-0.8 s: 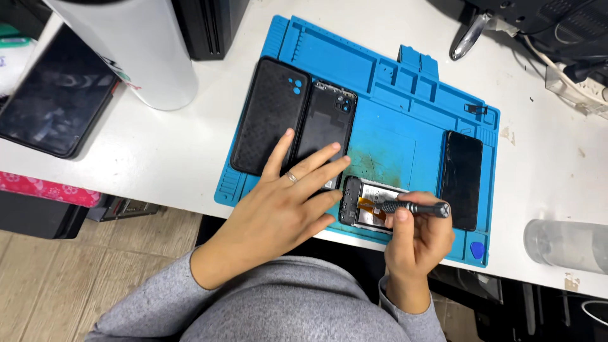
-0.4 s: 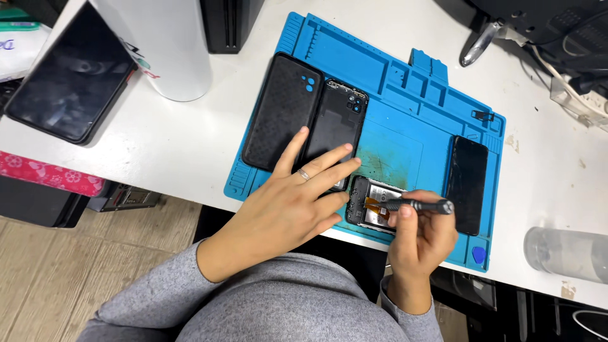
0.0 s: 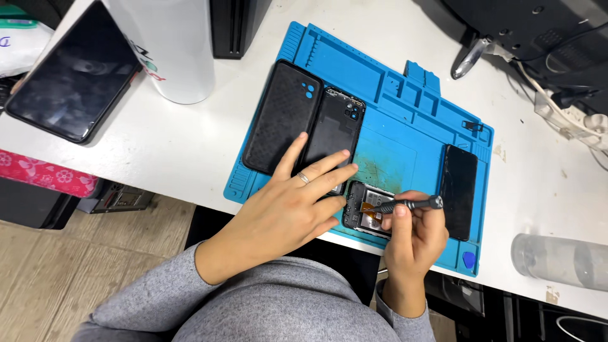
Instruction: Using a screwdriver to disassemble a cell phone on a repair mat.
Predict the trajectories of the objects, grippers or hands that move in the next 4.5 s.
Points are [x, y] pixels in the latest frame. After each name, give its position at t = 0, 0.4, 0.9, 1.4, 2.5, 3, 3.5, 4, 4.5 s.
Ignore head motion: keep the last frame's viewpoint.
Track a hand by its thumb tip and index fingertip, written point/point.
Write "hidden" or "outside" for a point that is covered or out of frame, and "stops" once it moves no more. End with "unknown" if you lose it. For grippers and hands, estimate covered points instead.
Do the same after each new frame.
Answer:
gray precision screwdriver: [403, 206] [401, 207] [399, 193] [390, 178] [403, 186] [404, 184] [439, 198] [460, 228] [452, 229]
left hand: [338, 221]/[333, 209] [339, 222]/[338, 204] [340, 224]/[337, 207] [341, 235]/[349, 218] [354, 229]/[355, 210] [354, 229]/[355, 209] [365, 213]/[362, 209] [378, 191]/[375, 191] [384, 69]/[382, 77]
right hand: [404, 205]/[400, 199] [403, 206]/[401, 200] [402, 190]/[394, 187] [392, 172]/[386, 181] [399, 184]/[392, 184] [404, 179]/[395, 182] [440, 196]/[432, 193] [470, 226]/[460, 223] [461, 229]/[449, 223]

